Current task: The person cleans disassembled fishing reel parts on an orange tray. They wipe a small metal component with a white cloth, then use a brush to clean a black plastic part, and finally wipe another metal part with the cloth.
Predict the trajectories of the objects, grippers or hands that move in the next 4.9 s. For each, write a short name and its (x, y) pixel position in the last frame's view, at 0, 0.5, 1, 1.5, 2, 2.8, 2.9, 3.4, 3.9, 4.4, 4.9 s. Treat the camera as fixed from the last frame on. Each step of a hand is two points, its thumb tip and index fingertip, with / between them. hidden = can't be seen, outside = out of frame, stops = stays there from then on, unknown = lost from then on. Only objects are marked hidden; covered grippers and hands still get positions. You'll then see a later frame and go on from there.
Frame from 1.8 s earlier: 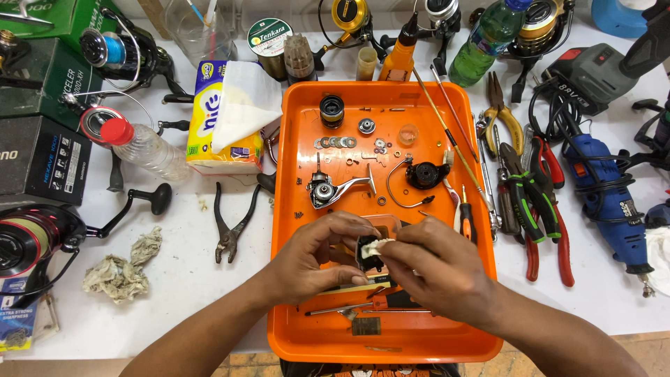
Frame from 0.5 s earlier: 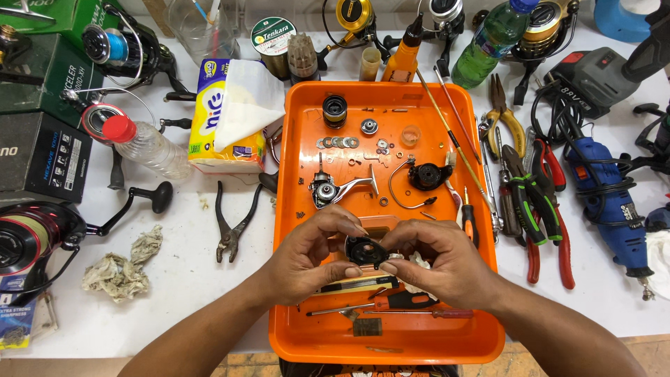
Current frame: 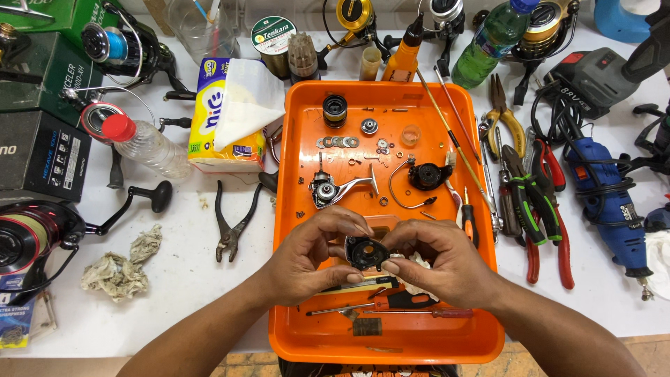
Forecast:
silver and black reel side cover: (366, 252) (349, 217) (345, 211) (345, 211) (349, 214) (355, 221) (355, 222) (365, 236) (365, 247) stops
crumpled white wiping cloth: (416, 272) (447, 238) (446, 286) (451, 306) (459, 294) (451, 293) stops
small black screwdriver with orange end cap: (469, 220) (469, 220) (469, 220) (469, 220) (469, 220) (470, 210) (468, 209) (478, 231) (428, 238) (418, 229) (418, 229)
left hand: (358, 277)/(360, 234) (352, 241)/(342, 194) (348, 234)/(335, 188) (351, 233)/(336, 189) (352, 236)/(340, 194) (356, 246)/(348, 201) (355, 247)/(349, 202) (359, 263)/(359, 219) (358, 275)/(362, 221) stops
right hand: (386, 264)/(381, 254) (429, 203)/(426, 206) (421, 257)/(420, 259) (430, 297)/(431, 293) (452, 290)/(445, 289) (470, 253)/(468, 224) (472, 250)/(470, 225) (477, 232)/(469, 211) (433, 249)/(430, 227) (428, 249)/(426, 228) (427, 250)/(425, 230)

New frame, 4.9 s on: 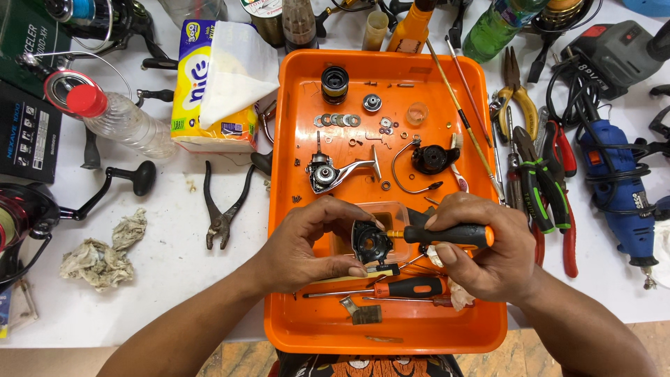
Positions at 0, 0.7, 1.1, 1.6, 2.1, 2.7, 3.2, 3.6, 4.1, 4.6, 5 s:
small black screwdriver with orange end cap: (440, 235) (442, 238) (445, 246) (464, 216) (429, 254) (421, 255) (424, 243) (418, 278) (414, 278) stops
left hand: (365, 272)/(368, 216) (364, 269)/(368, 212) (365, 270)/(370, 216) (362, 265)/(366, 211) (362, 258)/(368, 217) (362, 249)/(370, 220) (360, 247)/(366, 216) (361, 245)/(364, 230) (362, 261)/(366, 219) (367, 262)/(374, 226) (369, 265)/(373, 221)
right hand: (438, 247)/(435, 224) (434, 247)/(431, 227) (435, 257)/(434, 237) (453, 215)/(445, 213) (390, 254)/(388, 247) (388, 252)/(385, 244) (392, 248)/(377, 237) (385, 251)/(373, 233) (400, 268)/(374, 236) (390, 247)/(375, 229) (395, 261)/(372, 234)

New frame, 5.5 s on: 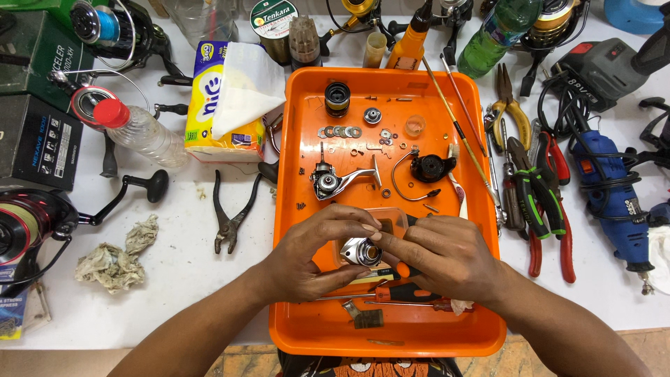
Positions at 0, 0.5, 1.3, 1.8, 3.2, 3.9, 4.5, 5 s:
silver and black reel side cover: (362, 251) (362, 252) (365, 256) (359, 239) (350, 224) (373, 247) (361, 225) (350, 228)
crumpled white wiping cloth: (462, 305) (462, 305) (462, 305) (462, 305) (470, 292) (407, 258) (385, 249) (427, 232)
small black screwdriver with orange end cap: (406, 269) (405, 268) (420, 268) (461, 199) (458, 215) stops
left hand: (370, 270)/(375, 229) (370, 267)/(377, 230) (368, 266)/(385, 237) (356, 246)/(367, 210) (355, 241)/(355, 204) (373, 271)/(371, 219) (364, 250)/(354, 198) (339, 240)/(362, 208)
right hand: (383, 255)/(369, 235) (387, 256)/(368, 237) (386, 257)/(384, 242) (443, 199)/(439, 183) (450, 272)/(456, 267) (388, 245)/(387, 234) (381, 266)/(375, 250) (415, 241)/(411, 224)

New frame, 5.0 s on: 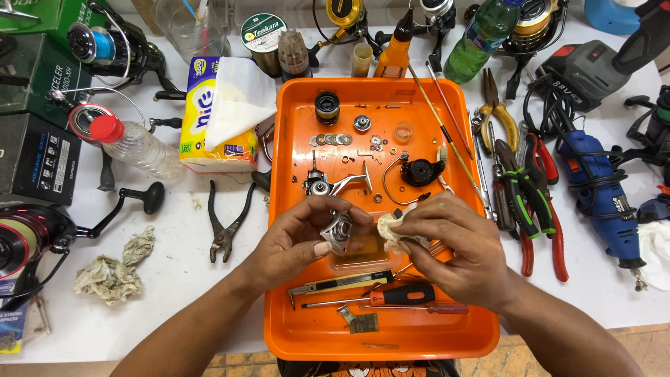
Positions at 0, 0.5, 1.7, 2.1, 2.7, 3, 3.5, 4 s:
silver and black reel side cover: (337, 232) (357, 253) (357, 252) (355, 251) (354, 245) (356, 244) (358, 248) (361, 263)
crumpled white wiping cloth: (396, 231) (375, 246) (365, 240) (373, 237) (374, 250) (373, 269) (374, 268) (355, 256)
left hand: (326, 244)/(348, 213) (350, 271)/(367, 225) (348, 268)/(360, 229) (346, 263)/(361, 228) (350, 258)/(358, 211) (352, 258)/(360, 211) (348, 260)/(363, 218) (362, 277)/(367, 242)
right hand: (402, 243)/(397, 227) (383, 260)/(380, 248) (380, 248)/(370, 240) (380, 254)/(373, 242) (390, 241)/(385, 232) (383, 249)/(376, 240) (377, 251)/(380, 241) (369, 262)/(369, 251)

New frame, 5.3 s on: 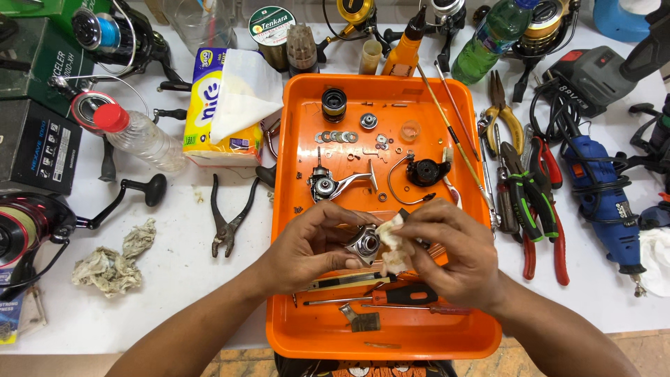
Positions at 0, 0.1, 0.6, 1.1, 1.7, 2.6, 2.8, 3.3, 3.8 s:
crumpled white wiping cloth: (393, 244) (391, 246) (380, 241) (382, 238) (388, 245) (370, 248) (375, 255) (373, 257) (388, 256)
left hand: (358, 261)/(360, 227) (356, 257)/(360, 227) (355, 256)/(344, 225) (359, 259)/(344, 229) (352, 254)/(356, 224) (355, 244)/(379, 238) (365, 251)/(384, 250) (362, 245)/(380, 252) (342, 249)/(360, 232)
right hand: (407, 240)/(397, 227) (404, 245)/(395, 238) (390, 252)/(373, 244) (389, 253)/(371, 244) (399, 247)/(384, 240) (378, 261)/(374, 256) (376, 274)/(371, 271) (368, 284)/(370, 282) (403, 249)/(399, 239)

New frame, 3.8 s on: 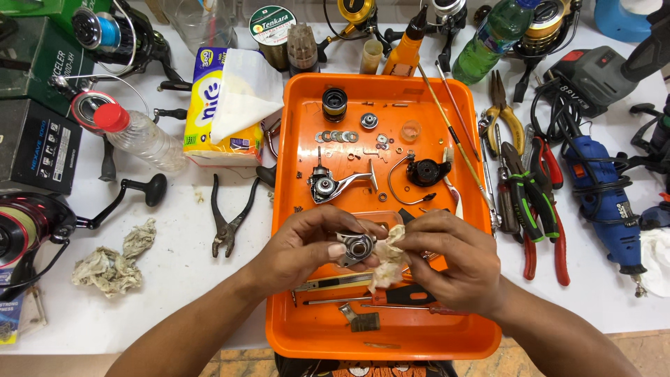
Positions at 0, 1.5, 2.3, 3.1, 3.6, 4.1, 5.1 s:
silver and black reel side cover: (355, 248) (367, 253) (366, 258) (367, 244) (367, 246) (369, 248) (370, 258)
crumpled white wiping cloth: (388, 257) (398, 229) (391, 235) (385, 251) (385, 246) (387, 238) (389, 234)
left hand: (343, 250)/(360, 232) (359, 255)/(375, 235) (359, 258)/(374, 241) (359, 260)/(372, 228) (365, 275)/(368, 230) (367, 272)/(368, 236) (374, 283)/(371, 246)
right hand: (404, 250)/(400, 240) (393, 265)/(382, 250) (385, 269)/(376, 256) (386, 252)/(387, 238) (392, 249)/(383, 242) (394, 248)/(384, 239) (393, 262)/(380, 250)

